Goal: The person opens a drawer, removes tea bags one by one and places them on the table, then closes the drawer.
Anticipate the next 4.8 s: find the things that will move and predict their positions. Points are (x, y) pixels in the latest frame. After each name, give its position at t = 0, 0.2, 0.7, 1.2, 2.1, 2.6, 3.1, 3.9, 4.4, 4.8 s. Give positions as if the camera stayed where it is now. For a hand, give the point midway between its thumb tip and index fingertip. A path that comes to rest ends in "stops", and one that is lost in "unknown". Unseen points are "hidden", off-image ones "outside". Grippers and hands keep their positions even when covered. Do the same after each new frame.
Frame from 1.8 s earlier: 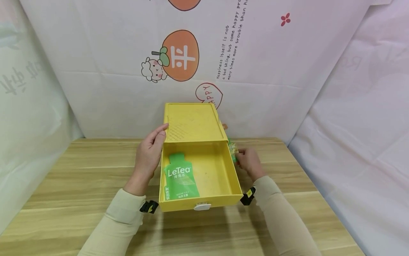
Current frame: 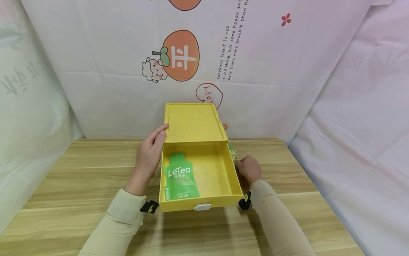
right hand: (244, 167) (243, 168) (244, 167) (244, 166) (245, 141) (244, 131) (233, 135) (204, 167) (201, 183) (194, 180)

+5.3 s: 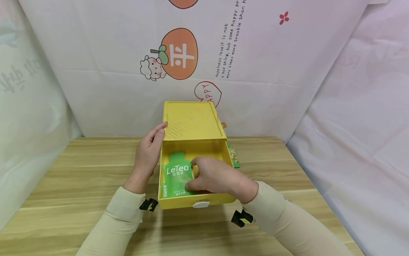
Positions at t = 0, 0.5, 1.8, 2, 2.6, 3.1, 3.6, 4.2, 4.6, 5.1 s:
green LeTea tea bag: (179, 176) (178, 174) (191, 167) (194, 168) (201, 164) (215, 141) (230, 125) (243, 124) (245, 131) (247, 139)
right hand: (192, 177) (191, 171) (205, 157) (207, 158) (215, 155) (230, 138) (244, 126) (255, 127) (258, 134) (258, 143)

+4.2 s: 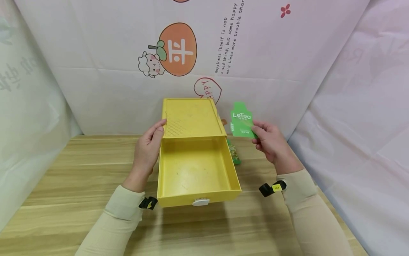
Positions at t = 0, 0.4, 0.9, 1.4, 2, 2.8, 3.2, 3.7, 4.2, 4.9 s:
green LeTea tea bag: (243, 121) (245, 128) (247, 136) (247, 142) (248, 150) stops
right hand: (256, 124) (259, 131) (259, 140) (261, 146) (263, 154) (263, 156) stops

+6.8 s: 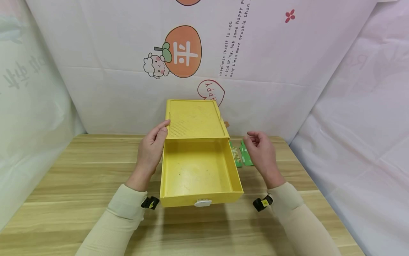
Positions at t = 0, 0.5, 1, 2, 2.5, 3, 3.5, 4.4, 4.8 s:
yellow drawer with white handle: (200, 173) (200, 173) (200, 173) (200, 173) (200, 172) (200, 171) (200, 168) (199, 163) (199, 161)
right hand: (250, 135) (238, 139) (224, 159) (204, 204) (206, 204) (207, 201) (205, 192) (204, 181) (203, 177)

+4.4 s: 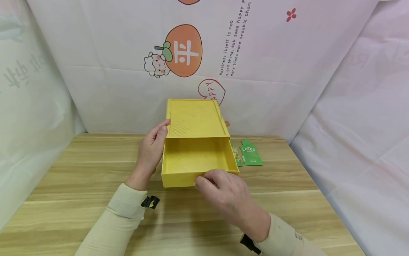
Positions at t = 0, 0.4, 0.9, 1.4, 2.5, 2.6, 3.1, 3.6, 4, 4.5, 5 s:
yellow drawer with white handle: (199, 162) (199, 160) (199, 158) (199, 156) (198, 150) (197, 149) (197, 148) stops
right hand: (205, 181) (203, 177) (202, 173) (202, 168) (200, 157) (200, 156) (199, 152) (199, 149) stops

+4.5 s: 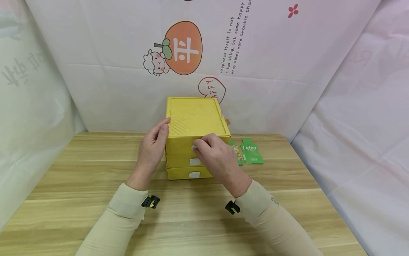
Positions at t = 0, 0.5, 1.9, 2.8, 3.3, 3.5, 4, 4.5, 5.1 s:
right hand: (199, 147) (199, 148) (195, 162) (195, 162) (197, 160) (197, 159) (197, 159) (198, 161) (197, 164)

